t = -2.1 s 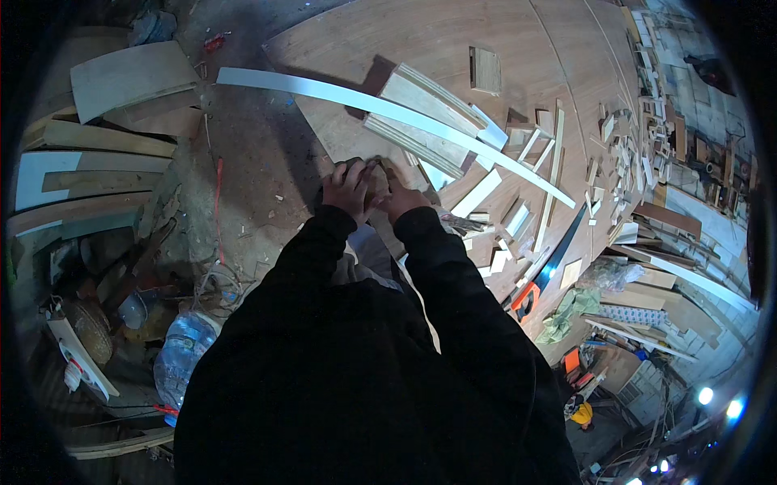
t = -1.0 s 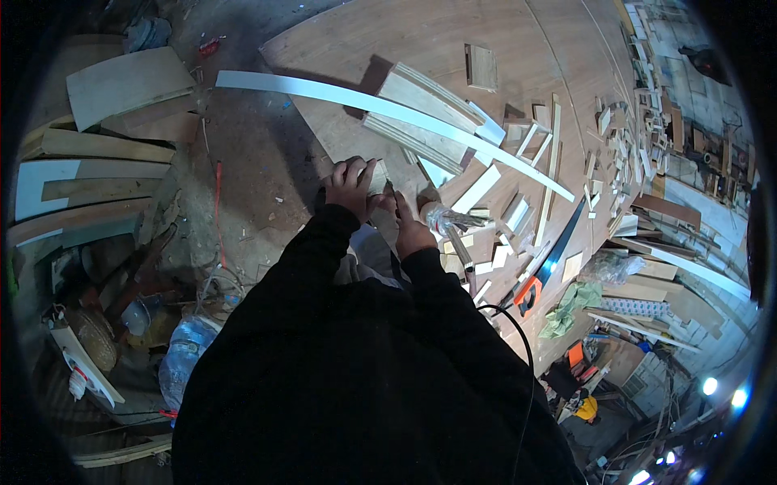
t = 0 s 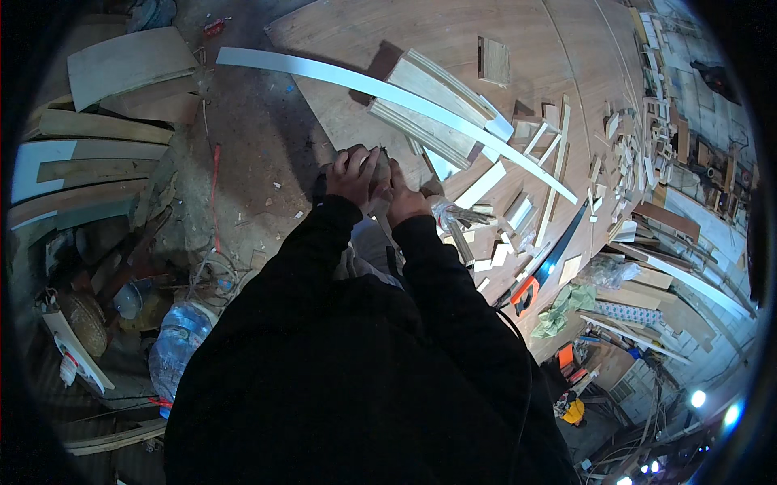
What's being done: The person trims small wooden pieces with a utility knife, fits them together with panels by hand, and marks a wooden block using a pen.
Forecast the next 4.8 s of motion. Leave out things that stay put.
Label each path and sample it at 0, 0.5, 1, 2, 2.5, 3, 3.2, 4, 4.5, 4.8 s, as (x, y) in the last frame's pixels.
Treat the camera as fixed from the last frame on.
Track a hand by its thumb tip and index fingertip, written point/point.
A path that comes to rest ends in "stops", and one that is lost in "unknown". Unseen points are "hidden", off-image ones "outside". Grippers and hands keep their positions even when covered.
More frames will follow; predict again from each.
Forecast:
red utility knife: (390, 167) (386, 165) (392, 192) (392, 196) (369, 213) (374, 195) (384, 166) (398, 189) stops
square plywood panel with one white face: (378, 166) (375, 166) (376, 167) (368, 165) (338, 218) (241, 189) (261, 244) (350, 347) (397, 391) (408, 398)
left hand: (384, 185)/(378, 151) (381, 186)/(376, 150) (384, 185)/(376, 150) (371, 182)/(359, 148) (322, 215)/(328, 217) (246, 216)/(235, 206) (253, 244)/(249, 242) (350, 361)/(342, 332) (404, 405)/(396, 369) (408, 410)/(398, 379)
right hand: (387, 189)/(393, 158) (386, 188)/(392, 158) (395, 216)/(400, 182) (398, 223)/(407, 194) (377, 228)/(383, 217) (382, 213)/(388, 201) (385, 198)/(397, 182) (371, 319)/(373, 322) (409, 376)/(398, 365) (432, 387)/(416, 380)

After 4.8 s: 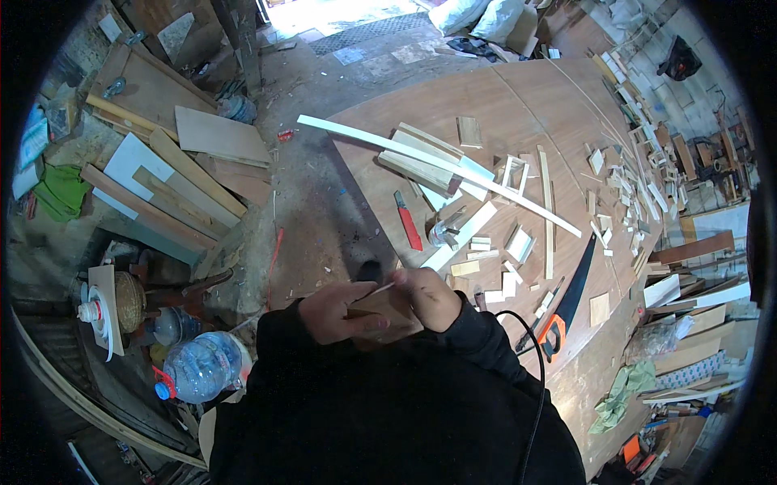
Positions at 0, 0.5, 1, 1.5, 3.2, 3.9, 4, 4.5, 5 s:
square plywood panel with one white face: (385, 313) (387, 300) (398, 307) (395, 300) (406, 303) (405, 309) (404, 307) (358, 274) (339, 270)
narrow plywood offcut strip: hidden hidden hidden hidden hidden hidden hidden (491, 244) (445, 266)
left hand: (383, 324)/(381, 306) (396, 311)/(388, 294) (406, 317)/(397, 303) (404, 308)/(394, 288) (413, 320)/(392, 302) (407, 321)/(388, 301) (403, 320)/(388, 297) (354, 284)/(380, 281) (347, 295)/(355, 274)
right hand: (396, 269)/(395, 299) (407, 275)/(407, 298) (420, 279)/(412, 302) (420, 280)/(421, 301) (444, 282)/(444, 290) (425, 281)/(427, 295) (423, 279)/(425, 293) (490, 231)/(471, 247) (437, 275)/(422, 254)

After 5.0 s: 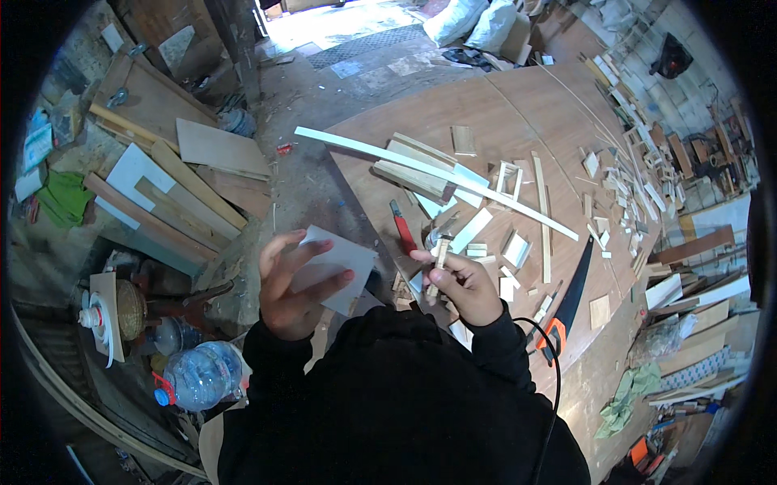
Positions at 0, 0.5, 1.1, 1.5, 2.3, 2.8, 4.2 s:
red utility knife: (402, 227) (402, 227) (402, 227) (402, 227) (402, 224) (405, 218) (456, 281)
square plywood panel with one white face: (334, 270) (328, 275) (367, 278) (375, 268) (362, 178) (373, 167) (447, 244)
narrow plywood offcut strip: (438, 267) (392, 252) hidden hidden hidden hidden hidden
left hand: (342, 295)/(348, 273) (339, 287)/(331, 267) (351, 279)/(357, 266) (366, 258)/(392, 257) (358, 172)/(382, 178) (372, 170)/(394, 166) (448, 250)/(438, 237)
right hand: (430, 275)/(415, 256) (399, 261)/(403, 228) (404, 269)/(398, 245) (409, 254)/(404, 245) (399, 249)/(413, 241) (398, 239)/(413, 236) (439, 314)/(462, 289)

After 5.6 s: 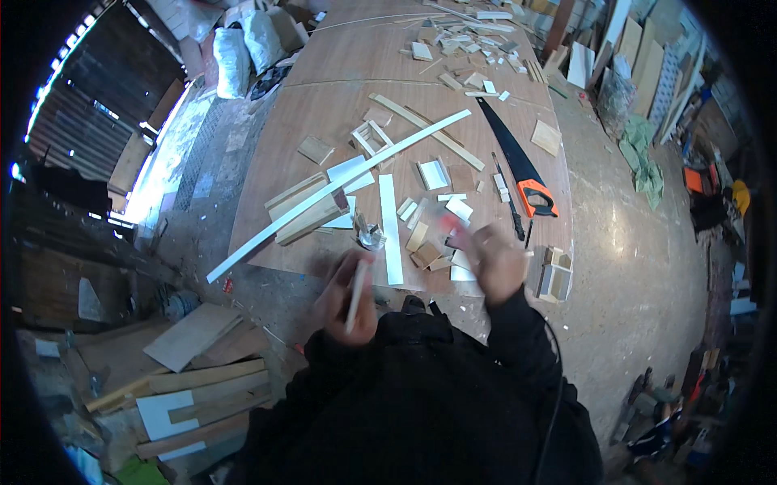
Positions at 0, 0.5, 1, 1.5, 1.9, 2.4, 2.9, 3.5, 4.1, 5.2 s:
red utility knife: (447, 221) (436, 248) (369, 266) (281, 263) (262, 255) (298, 223) (263, 253) (327, 277) (339, 276) (365, 231)
square plywood panel with one white face: (358, 295) (329, 269) (314, 278) (276, 251) (256, 238) (245, 225) (260, 234) (304, 259) (314, 260) (304, 270)
left hand: (368, 274)/(364, 265) (329, 262)/(341, 245) (313, 270)/(327, 263) (275, 258)/(275, 235) (254, 238)/(255, 216) (248, 229)/(252, 219) (259, 242)/(259, 217) (304, 270)/(295, 241) (315, 267)/(310, 251) (304, 269)/(310, 261)
right hand: (467, 248)/(469, 226) (442, 264)/(441, 238) (377, 279)/(371, 255) (295, 281)/(287, 256) (274, 273)/(266, 247) (297, 239)/(293, 211) (279, 269)/(266, 242) (351, 290)/(330, 264) (365, 288)/(353, 270) (375, 243)/(369, 220)

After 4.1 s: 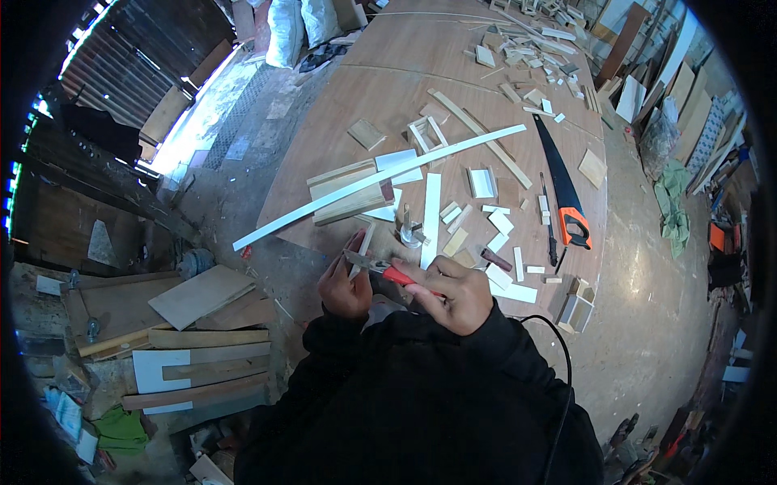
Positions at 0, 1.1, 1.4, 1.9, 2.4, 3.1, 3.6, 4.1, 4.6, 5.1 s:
red utility knife: (390, 273) (418, 229) (380, 241) (371, 254) (357, 246) (385, 248) stops
square plywood panel with one white face: (362, 250) (346, 257) (340, 259) (342, 267) (339, 263) (378, 257) (540, 332) (564, 322) (584, 292) (579, 290)
left hand: (361, 257)/(359, 240) (347, 256)/(353, 249) (341, 250)/(348, 249) (335, 261)/(339, 260) (333, 257)/(339, 256) (373, 244)/(379, 233) (523, 329)/(536, 323) (566, 306)/(568, 309) (566, 276)/(566, 279) (568, 281)/(566, 281)
right hand: (414, 290)/(406, 270) (430, 245)/(427, 220) (391, 253)/(386, 232) (377, 271)/(383, 255) (368, 257)/(369, 244) (415, 292)/(410, 281) (541, 357)/(548, 342) (569, 333)/(572, 317) (593, 299)/(593, 298) (590, 293)/(589, 291)

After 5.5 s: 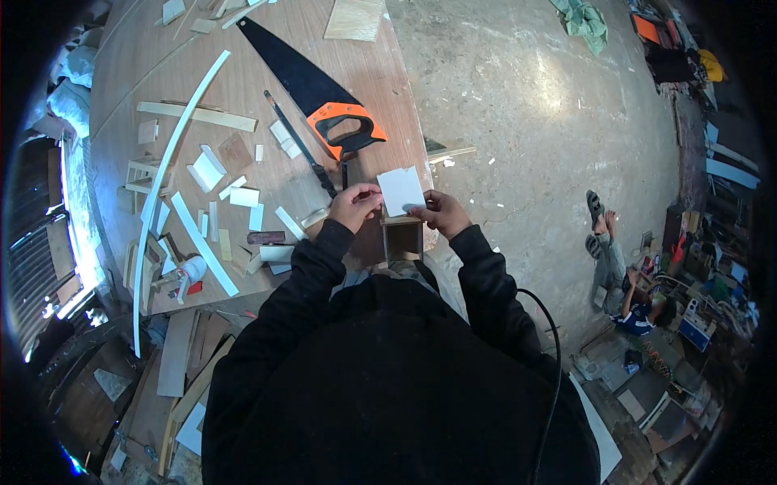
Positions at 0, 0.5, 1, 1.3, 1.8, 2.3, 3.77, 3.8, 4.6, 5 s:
left hand: (378, 195)/(381, 191) (382, 201)/(380, 191) (381, 203)/(377, 191) (380, 204)/(382, 198) (377, 211)/(377, 209) (377, 215)/(375, 212) (378, 218)/(376, 208) stops
right hand: (410, 210)/(415, 206) (420, 205)/(421, 196) (417, 206)/(420, 192) (424, 197)/(418, 179) (421, 189)/(421, 180) (419, 191)/(419, 182) (419, 198)/(418, 185) stops

